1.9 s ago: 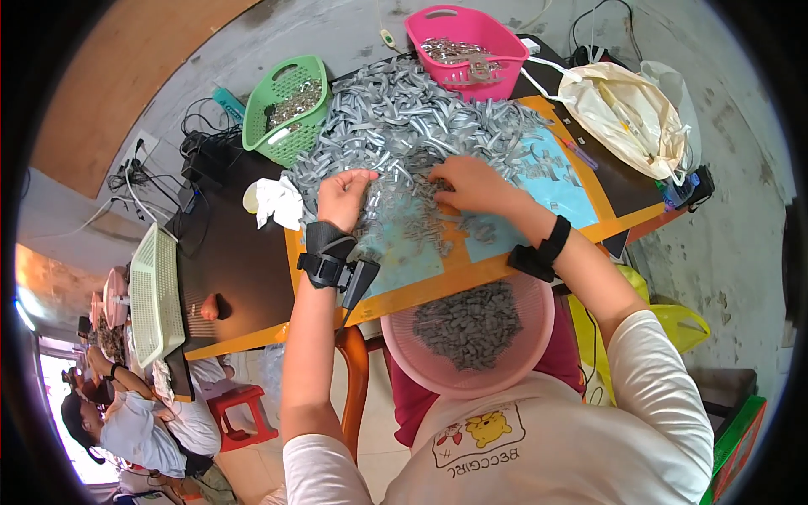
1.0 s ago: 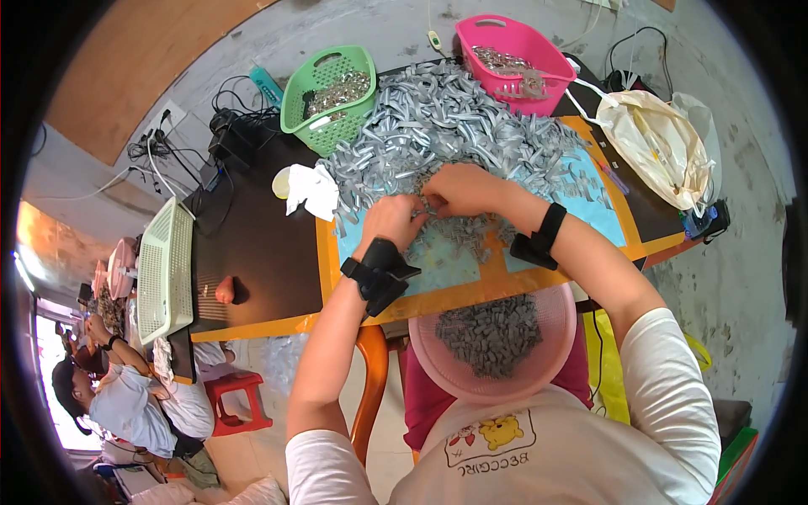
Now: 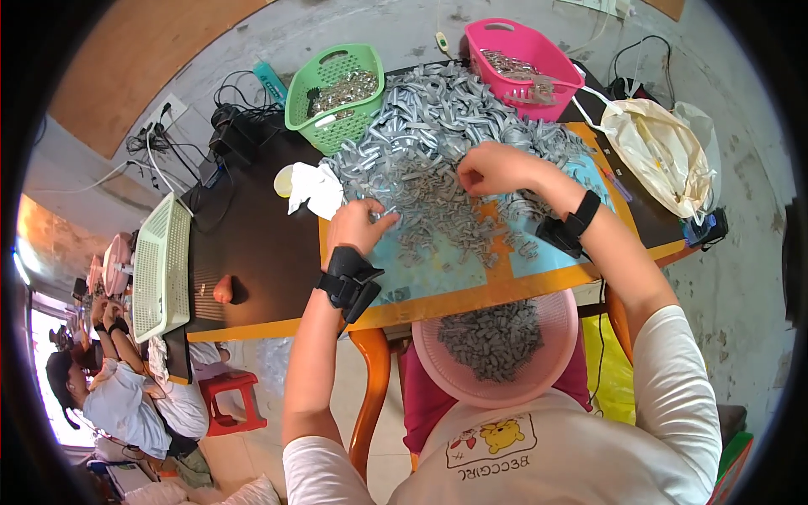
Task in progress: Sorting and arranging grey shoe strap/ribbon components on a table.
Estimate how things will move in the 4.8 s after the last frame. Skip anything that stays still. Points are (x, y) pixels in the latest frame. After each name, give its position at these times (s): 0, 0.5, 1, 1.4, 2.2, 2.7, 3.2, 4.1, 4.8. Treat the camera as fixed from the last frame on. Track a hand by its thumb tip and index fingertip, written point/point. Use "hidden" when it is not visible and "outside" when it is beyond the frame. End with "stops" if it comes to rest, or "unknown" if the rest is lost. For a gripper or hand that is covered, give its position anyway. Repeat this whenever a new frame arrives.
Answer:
small bunch of grey strap pieces: (373, 211) (376, 212) (349, 227) (385, 231) (360, 228) (343, 225) hidden hidden hidden
small bunch of grey strap pieces: hidden hidden hidden (475, 194) (453, 209) (485, 254) (519, 309) hidden hidden
left hand: (390, 217)/(378, 214) (375, 205)/(375, 217) (347, 197)/(356, 212) (393, 235)/(387, 227) (399, 221)/(385, 230) (345, 196)/(344, 216) (465, 288)/(464, 296) (392, 246)/(392, 240) (441, 319)/(448, 301)
right hand: (471, 194)/(468, 185) (494, 200)/(492, 191) (499, 155)/(513, 169) (472, 202)/(470, 193) (447, 226)/(445, 219) (439, 216)/(442, 212) (503, 328)/(504, 322) (424, 216)/(422, 212) (528, 329)/(527, 318)

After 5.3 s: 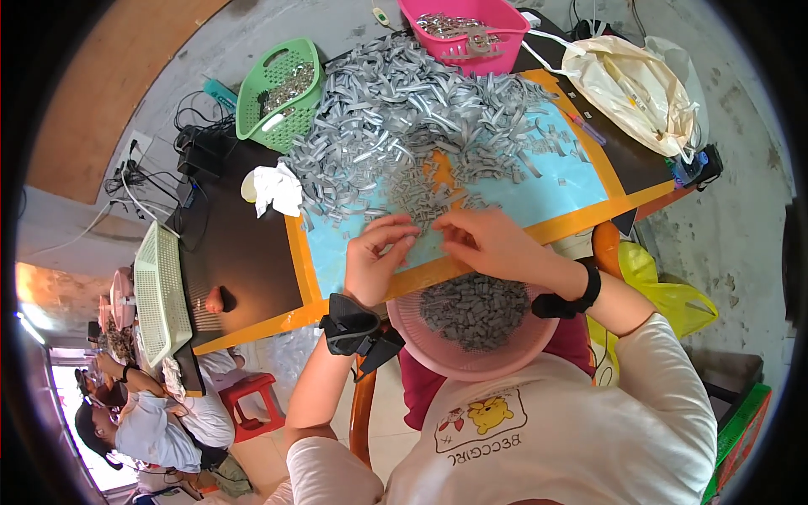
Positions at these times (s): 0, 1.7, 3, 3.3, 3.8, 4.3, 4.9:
left hand: (409, 239)/(416, 231) (396, 213)/(392, 210) (464, 331)/(460, 343) (471, 352)/(465, 367) (470, 345)/(455, 350) (437, 207)/(447, 185) (406, 193)/(402, 183)
right hand: (445, 249)/(440, 235) (454, 216)/(453, 212) (475, 342)/(488, 320) (478, 364)/(496, 342) (472, 289)/(479, 277) (468, 311)/(471, 294) (516, 171)/(515, 160)

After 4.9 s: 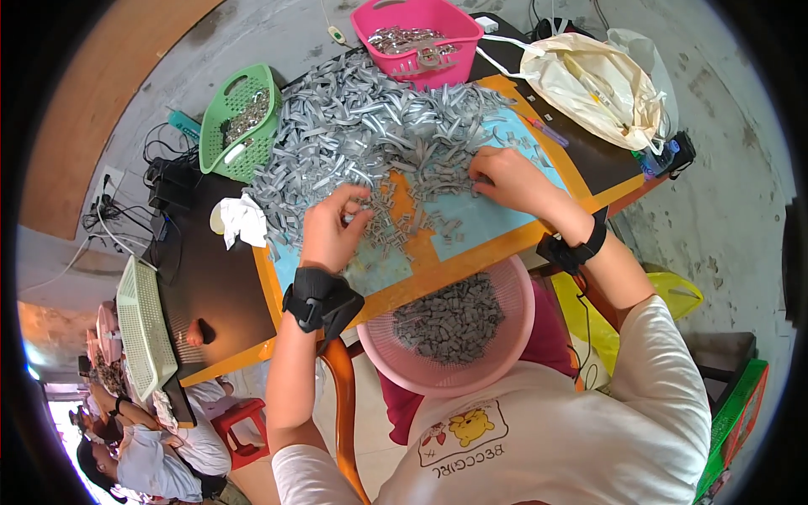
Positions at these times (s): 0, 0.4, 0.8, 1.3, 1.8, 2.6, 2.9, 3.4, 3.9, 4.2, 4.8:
small grey strap piece: hidden hidden hidden hidden (425, 224) (443, 308) (435, 300) (445, 327) hidden hidden hidden
left hand: (368, 215)/(364, 205) (450, 311)/(446, 292) (458, 264)/(468, 220) (432, 280)/(449, 252) (423, 242)/(419, 231) (429, 321)/(429, 308) (426, 313)/(424, 297) (444, 333)/(435, 327) (456, 342)/(448, 323) (436, 217)/(444, 200) (371, 210)/(368, 197)
right hand: (478, 182)/(476, 172) (477, 275)/(475, 267) (488, 171)/(487, 168) (441, 238)/(436, 230) (437, 233)/(432, 225) (447, 300)/(451, 308) (444, 305)/(449, 299) (452, 329)/(458, 338) (473, 247)/(476, 241) (448, 164)/(445, 157) (504, 121)/(494, 122)

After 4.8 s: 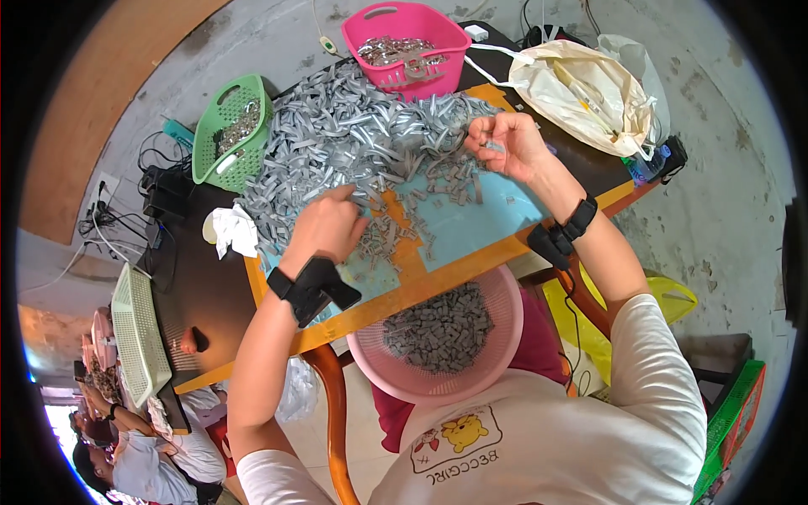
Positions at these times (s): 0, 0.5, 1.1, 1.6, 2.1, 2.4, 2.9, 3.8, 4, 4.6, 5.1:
small bunch of grey strap pieces: hidden hidden hidden hidden hidden (353, 194) (334, 197) (325, 215) (323, 219) (345, 261) (341, 261)
small bunch of grey strap pieces: (494, 146) hidden hidden hidden (459, 184) (453, 203) (460, 198) (473, 189) hidden hidden hidden
left hand: (357, 222)/(354, 209) (445, 198)/(462, 176) (348, 248)/(358, 228) (408, 208)/(419, 194) (388, 200)/(391, 187) (369, 197)/(367, 189) (329, 186)/(337, 185) (381, 231)/(375, 227) (322, 194)/(331, 205) (327, 234)/(354, 231) (314, 232)/(350, 225)
right hand: (488, 131)/(478, 132) (474, 150)/(468, 149) (473, 173)/(475, 167) (451, 178)/(450, 173) (453, 190)/(445, 179) (444, 221)/(437, 208) (422, 210)/(422, 205) (468, 178)/(459, 184) (468, 188)/(452, 186) (457, 233)/(456, 224) (415, 184)/(424, 195)

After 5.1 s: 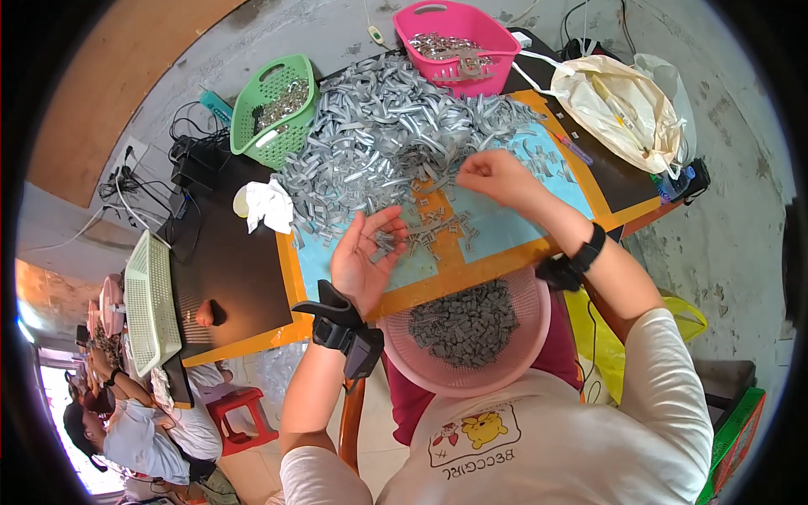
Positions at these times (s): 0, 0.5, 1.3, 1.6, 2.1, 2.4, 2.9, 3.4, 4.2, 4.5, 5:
small bunch of grey strap pieces: (383, 242) (349, 247) hidden hidden hidden hidden hidden hidden hidden hidden hidden
left hand: (358, 210)/(394, 208) (373, 232)/(376, 230) (376, 237)/(382, 225) (365, 228)/(367, 216) (350, 199)/(361, 195) (384, 198)/(384, 193) (429, 203)/(419, 194) (420, 224)/(421, 231) (444, 284)/(438, 275) (418, 266)/(410, 259) (374, 190)/(390, 171)
right hand: (461, 175)/(468, 187) (454, 189)/(462, 184) (408, 198)/(402, 194) (418, 191)/(412, 186) (409, 185)/(411, 185) (410, 194)/(415, 185) (440, 146)/(452, 153) (524, 134)/(533, 149) (526, 165)/(529, 160) (524, 155)/(533, 157) (502, 279)/(494, 285)

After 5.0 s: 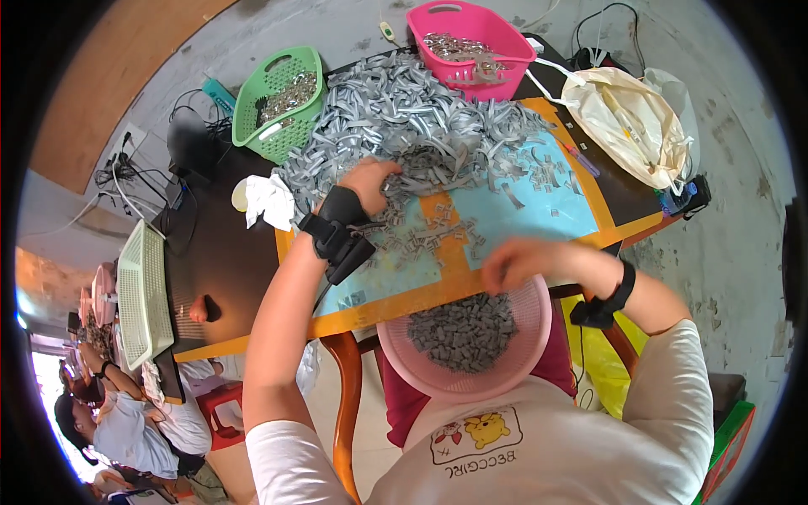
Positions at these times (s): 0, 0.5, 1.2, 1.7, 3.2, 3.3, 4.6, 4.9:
left hand: (378, 191)/(395, 172) (356, 218)/(367, 211) (333, 229)/(337, 208) (330, 233)/(333, 217) (354, 209)/(360, 197) (356, 209)/(361, 198) (477, 329)/(493, 307) (473, 301)/(495, 271)
right hand: (506, 289)/(497, 294) (473, 198)/(469, 188) (461, 198)/(455, 188) (445, 187)/(438, 181) (452, 149)/(458, 163) (458, 142)/(464, 158) (463, 265)/(449, 299) (467, 349)/(460, 341)

